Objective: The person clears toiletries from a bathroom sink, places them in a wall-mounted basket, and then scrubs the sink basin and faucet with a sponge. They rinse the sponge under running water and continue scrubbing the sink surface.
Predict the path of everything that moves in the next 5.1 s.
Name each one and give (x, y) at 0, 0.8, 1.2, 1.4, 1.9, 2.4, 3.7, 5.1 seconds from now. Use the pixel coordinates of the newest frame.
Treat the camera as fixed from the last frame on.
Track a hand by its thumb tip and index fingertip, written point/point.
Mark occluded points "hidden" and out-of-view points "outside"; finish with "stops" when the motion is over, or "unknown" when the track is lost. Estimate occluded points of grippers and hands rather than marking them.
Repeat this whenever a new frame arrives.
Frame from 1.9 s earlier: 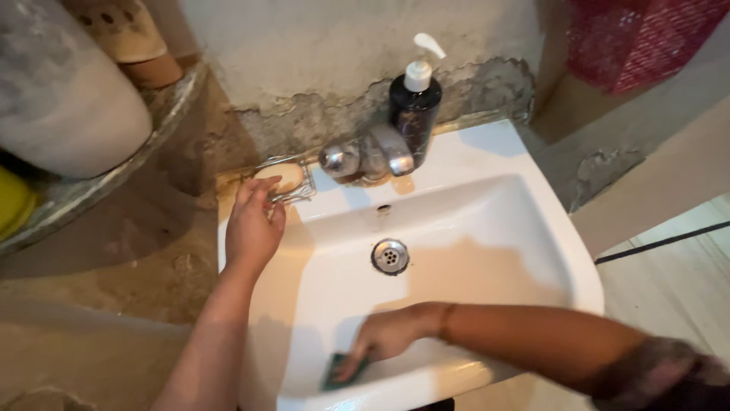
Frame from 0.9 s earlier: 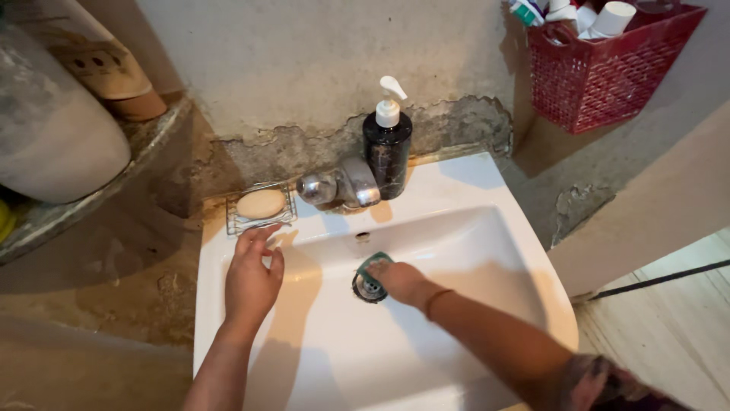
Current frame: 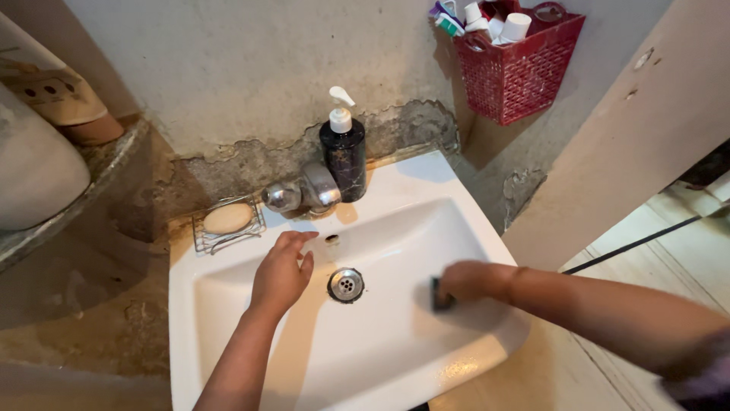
green scouring sponge: (440, 295) (410, 246) (491, 253) (512, 293) (436, 171) (417, 168) (379, 241) (358, 272)
left hand: (310, 255)/(315, 235) (313, 265)/(317, 245) (340, 245)/(344, 225) (345, 241)/(349, 221) (337, 253)/(341, 238) (300, 243)/(298, 225) (289, 206)/(271, 184) (293, 209)/(276, 185)
right hand: (449, 292)/(447, 296) (418, 269)/(415, 254) (508, 271)/(499, 266) (529, 302)/(499, 291) (447, 188)/(424, 177) (432, 182)/(412, 178) (390, 251)/(374, 246) (350, 297)/(346, 288)

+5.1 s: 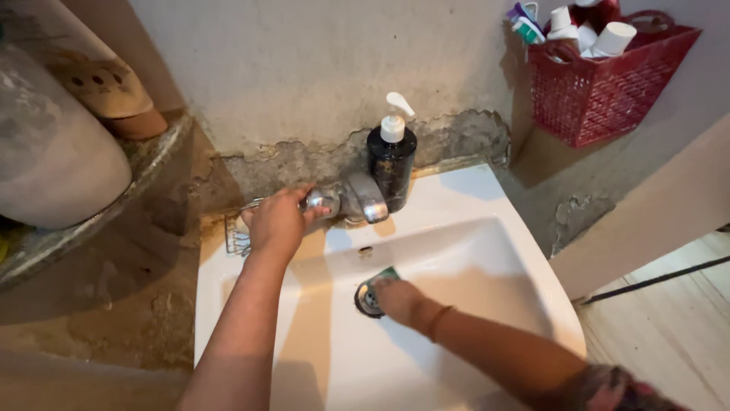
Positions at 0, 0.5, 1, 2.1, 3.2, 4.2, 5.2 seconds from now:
green scouring sponge: (384, 280) (399, 291) (389, 316) (352, 386) (353, 302) (301, 325) (400, 303)
left hand: (329, 215)/(312, 187) (331, 216)/(314, 188) (329, 216)/(315, 189) (331, 216)/(315, 188) (332, 215)/(316, 187) (330, 216)/(313, 188) (235, 303)/(226, 279)
right hand: (375, 306)/(371, 295) (389, 311)/(388, 303) (382, 332)/(366, 320) (374, 377)/(349, 388) (362, 315)/(341, 303) (311, 341)/(297, 336) (407, 313)/(389, 314)

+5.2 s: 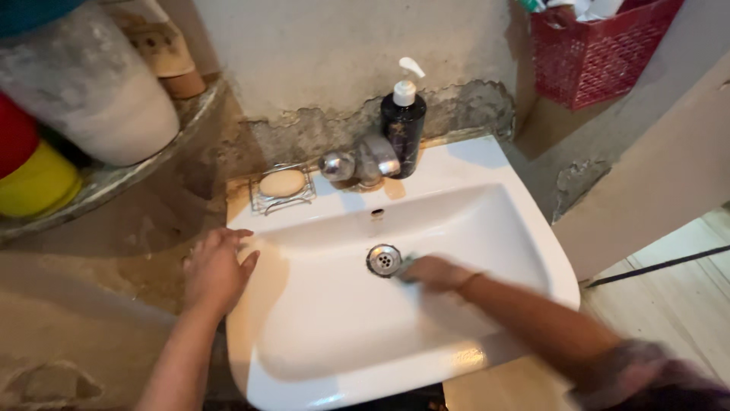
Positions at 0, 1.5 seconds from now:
green scouring sponge: (406, 268) (263, 268)
left hand: (258, 252)/(250, 232) (222, 261)/(216, 242)
right hand: (412, 278)/(395, 279) (290, 281)/(253, 275)

